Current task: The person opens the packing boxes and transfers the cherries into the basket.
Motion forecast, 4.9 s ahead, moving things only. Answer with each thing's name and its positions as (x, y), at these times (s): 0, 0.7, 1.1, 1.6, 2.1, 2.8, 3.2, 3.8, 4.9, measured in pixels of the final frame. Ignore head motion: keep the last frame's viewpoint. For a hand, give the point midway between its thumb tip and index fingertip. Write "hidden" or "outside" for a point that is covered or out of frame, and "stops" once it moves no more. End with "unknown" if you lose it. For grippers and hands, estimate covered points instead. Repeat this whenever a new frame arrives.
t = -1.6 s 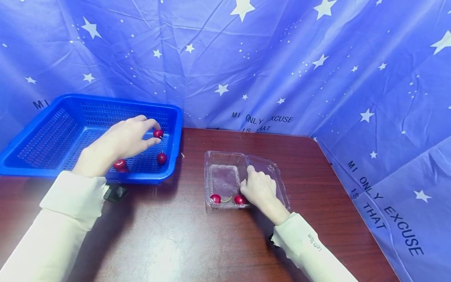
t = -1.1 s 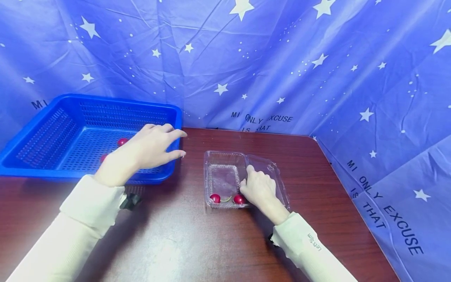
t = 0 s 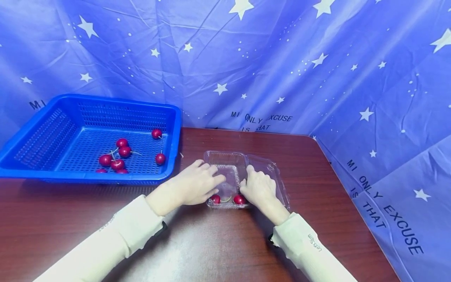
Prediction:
red cherry with stem: (216, 199) hidden hidden hidden hidden hidden (229, 192) (229, 193) (229, 177)
left hand: (225, 187) (226, 198) (224, 200) (230, 194) (229, 193) (233, 192) (234, 191) (235, 192) (235, 179)

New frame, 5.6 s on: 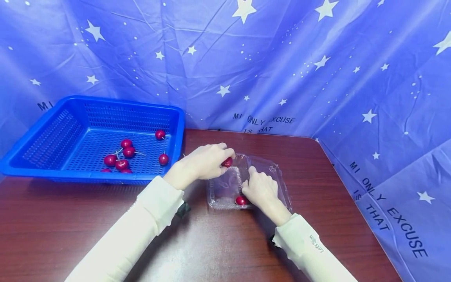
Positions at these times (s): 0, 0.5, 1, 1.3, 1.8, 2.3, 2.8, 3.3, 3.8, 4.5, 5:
red cherry with stem: (227, 162) (215, 142) (201, 132) (184, 127) (155, 124) (137, 127) (132, 135) (133, 143) (133, 150) (134, 160) (134, 160)
left hand: (236, 163) (224, 144) (211, 135) (192, 130) (163, 127) (142, 129) (137, 139) (136, 146) (138, 156) (140, 151) (148, 141)

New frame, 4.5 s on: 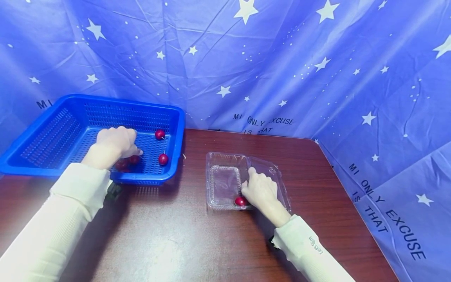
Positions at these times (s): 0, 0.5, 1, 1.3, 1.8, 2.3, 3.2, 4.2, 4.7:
left hand: (140, 151) (148, 141) (157, 132) (170, 137) (192, 144) (216, 159) (238, 191) (242, 206) (237, 200)

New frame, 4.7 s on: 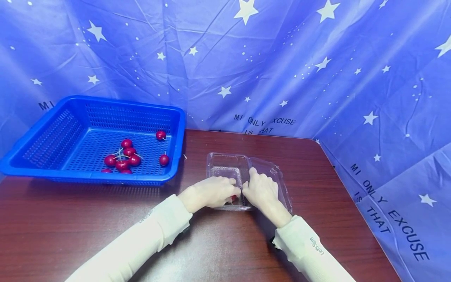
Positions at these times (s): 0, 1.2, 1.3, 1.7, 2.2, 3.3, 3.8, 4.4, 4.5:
red cherry with stem: (233, 198) hidden hidden hidden hidden hidden (228, 180) (225, 163) (222, 159)
left hand: (238, 201) (231, 199) (233, 198) (232, 196) (230, 196) (234, 192) (235, 180) (232, 164) (229, 161)

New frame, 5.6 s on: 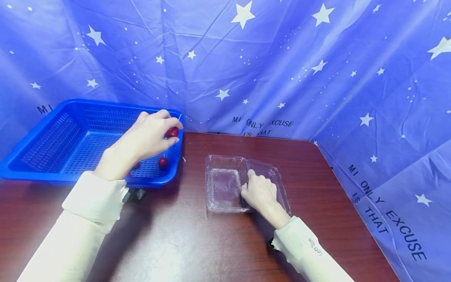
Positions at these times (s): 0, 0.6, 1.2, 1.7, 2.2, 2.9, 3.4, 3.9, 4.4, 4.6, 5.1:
red cherry with stem: (173, 132) (154, 128) (140, 135) (140, 145) (143, 151) stops
left hand: (184, 135) (165, 132) (149, 138) (148, 149) (151, 157) (148, 163) (147, 161) (149, 157) (149, 155) (150, 153) (153, 148)

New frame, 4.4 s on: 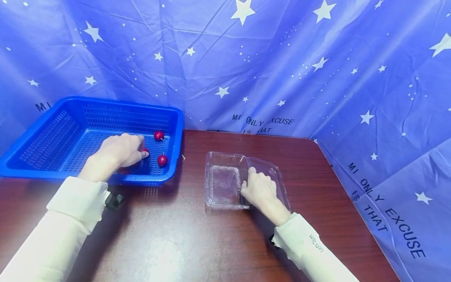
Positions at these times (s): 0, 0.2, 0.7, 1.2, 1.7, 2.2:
left hand: (148, 153) (149, 151) (152, 146) (152, 144) (163, 134) (191, 165)
right hand: (254, 181) (254, 181) (254, 181) (258, 177) (260, 160) (247, 165)

